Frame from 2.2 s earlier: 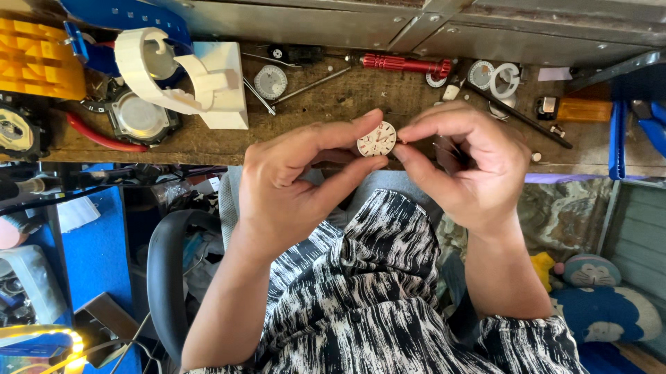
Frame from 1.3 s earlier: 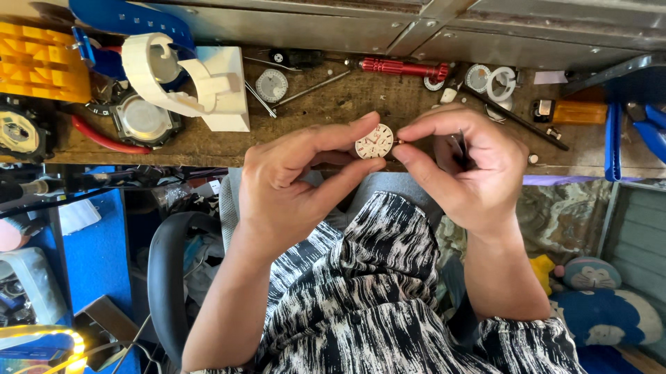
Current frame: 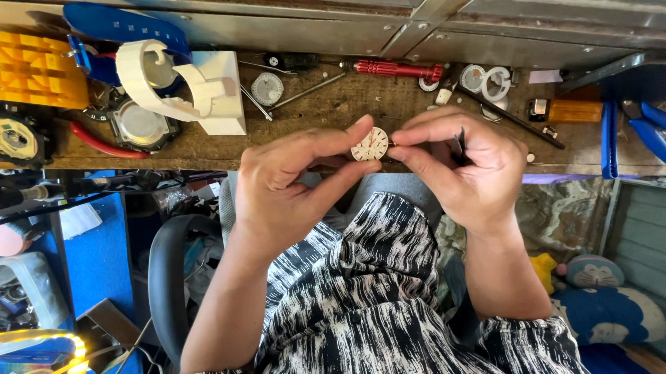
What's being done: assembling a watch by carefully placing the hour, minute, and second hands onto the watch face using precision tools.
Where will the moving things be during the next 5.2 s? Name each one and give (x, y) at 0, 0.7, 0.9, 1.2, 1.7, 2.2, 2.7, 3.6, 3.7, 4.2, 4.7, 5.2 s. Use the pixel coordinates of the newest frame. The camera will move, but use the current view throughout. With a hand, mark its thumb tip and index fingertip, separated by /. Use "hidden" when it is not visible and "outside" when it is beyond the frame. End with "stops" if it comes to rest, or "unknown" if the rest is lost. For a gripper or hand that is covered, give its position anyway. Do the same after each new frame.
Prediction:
white watch dial with movement and crown: (369, 144) (368, 144) (366, 145) (366, 146) (360, 156) (363, 155) (362, 148) stops
metal tweezers: (460, 145) (461, 146) (461, 147) (459, 147) (470, 167) (424, 169) (417, 156) (365, 129) (364, 129) (365, 130) (376, 136) (380, 147)
left hand: (374, 174)/(365, 135) (375, 174)/(363, 134) (374, 173)/(363, 134) (375, 173)/(365, 140) (368, 184)/(355, 142) (362, 181)/(339, 127) (351, 168)/(328, 134) (328, 170)/(305, 146) (327, 170)/(304, 146) (328, 170)/(306, 146) (325, 161)/(324, 131) (348, 153)/(357, 132)
right hand: (392, 149)/(404, 138) (391, 151)/(406, 143) (391, 151)/(405, 143) (389, 150)/(404, 144) (412, 156)/(419, 132) (385, 163)/(388, 158) (388, 159)/(391, 132) (380, 138)/(374, 127) (380, 138)/(373, 128) (379, 138)/(374, 127) (393, 141)/(387, 134) (399, 152)/(392, 147)

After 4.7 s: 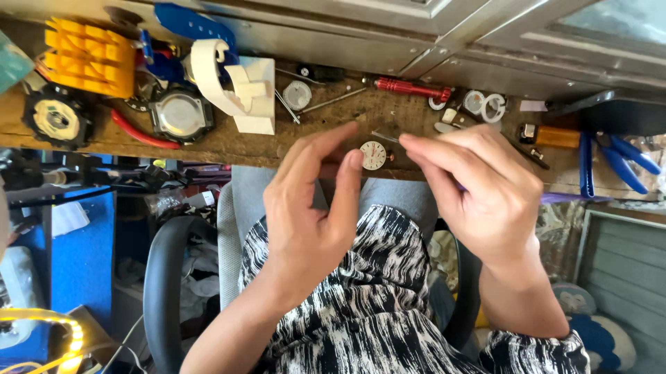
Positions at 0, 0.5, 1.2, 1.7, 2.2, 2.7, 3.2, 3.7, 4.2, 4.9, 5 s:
metal tweezers: (395, 139) (400, 148) (416, 150) (416, 150) (417, 147) (423, 159) (414, 158) stops
left hand: (352, 156)/(351, 131) (373, 151)/(378, 136) (376, 152)/(385, 136) (383, 153)/(390, 139) (382, 151)/(390, 135) (330, 154)/(332, 138) (355, 167)/(355, 147) (362, 171)/(364, 149) (365, 172)/(369, 152) stops
right hand: (410, 145)/(406, 138) (416, 154)/(412, 148) (432, 151)/(433, 150) (430, 149)/(432, 148) (432, 147)/(431, 146) (416, 157)/(410, 154) (408, 158)/(404, 155) stops

